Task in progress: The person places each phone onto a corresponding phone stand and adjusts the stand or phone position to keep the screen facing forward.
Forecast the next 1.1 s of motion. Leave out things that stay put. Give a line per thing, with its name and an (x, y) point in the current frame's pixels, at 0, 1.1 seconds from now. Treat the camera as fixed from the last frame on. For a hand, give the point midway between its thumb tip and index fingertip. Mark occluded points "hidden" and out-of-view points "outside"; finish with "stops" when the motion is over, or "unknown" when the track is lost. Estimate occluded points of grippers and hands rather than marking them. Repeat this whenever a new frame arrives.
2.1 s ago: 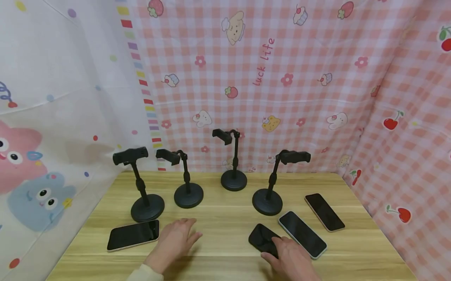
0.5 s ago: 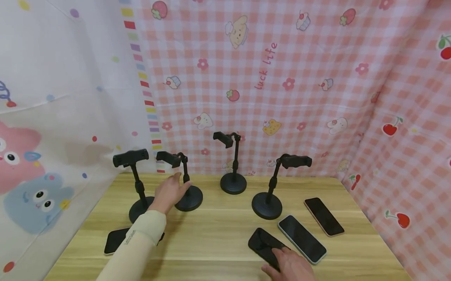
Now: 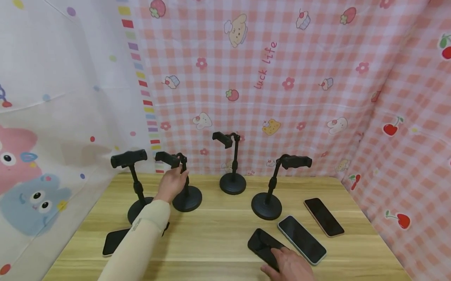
black phone stand with round base: (186, 182) (203, 192)
left hand: (187, 165) (206, 175)

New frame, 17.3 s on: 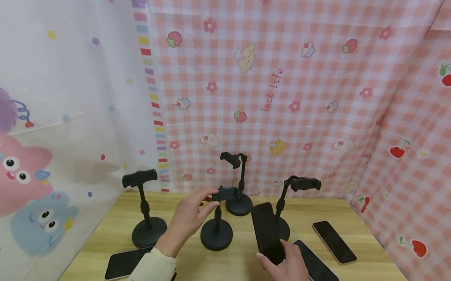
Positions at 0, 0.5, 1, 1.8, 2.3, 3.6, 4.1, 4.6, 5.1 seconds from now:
black phone stand with round base: (218, 216) (218, 216) (219, 215) (218, 220) (217, 224) stops
black smartphone with dark edges: (268, 234) (262, 224) (251, 212) (233, 198) (228, 194) stops
right hand: (267, 242) (259, 231) (249, 220) (232, 207) (228, 203) stops

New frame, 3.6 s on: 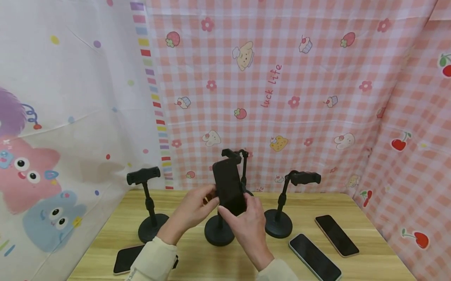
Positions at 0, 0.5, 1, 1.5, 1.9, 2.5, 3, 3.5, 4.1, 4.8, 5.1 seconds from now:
black smartphone with dark edges: (230, 188) (230, 188) (230, 188) (229, 188) (230, 188) (229, 188) (227, 187) (225, 187) (222, 184) stops
left hand: (220, 195) (222, 197) (222, 196) (222, 196) (221, 190) (218, 187) (219, 189) (218, 191) (214, 184) (212, 185) (211, 187)
right hand: (230, 196) (231, 196) (231, 196) (231, 196) (230, 195) (230, 197) (230, 196) (231, 186) (228, 182) (225, 185) (225, 184)

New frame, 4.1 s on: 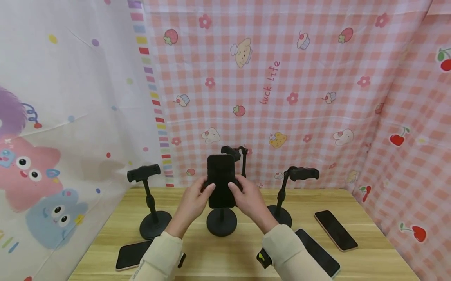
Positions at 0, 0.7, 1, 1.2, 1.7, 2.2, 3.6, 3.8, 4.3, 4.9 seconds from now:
black phone stand with round base: (222, 214) (221, 213) (222, 214) (221, 214) (221, 214) (217, 210) (212, 209) (213, 210) (213, 209) (213, 205)
black smartphone with dark edges: (221, 181) (219, 184) (219, 183) (218, 184) (217, 184) (212, 181) (208, 181) (208, 182) (209, 180) (210, 176)
left hand: (214, 181) (211, 182) (210, 184) (210, 184) (209, 183) (205, 180) (202, 178) stops
right hand: (228, 179) (224, 182) (225, 181) (224, 180) (224, 181) (218, 179) (218, 178) (217, 179) (218, 178) (224, 182)

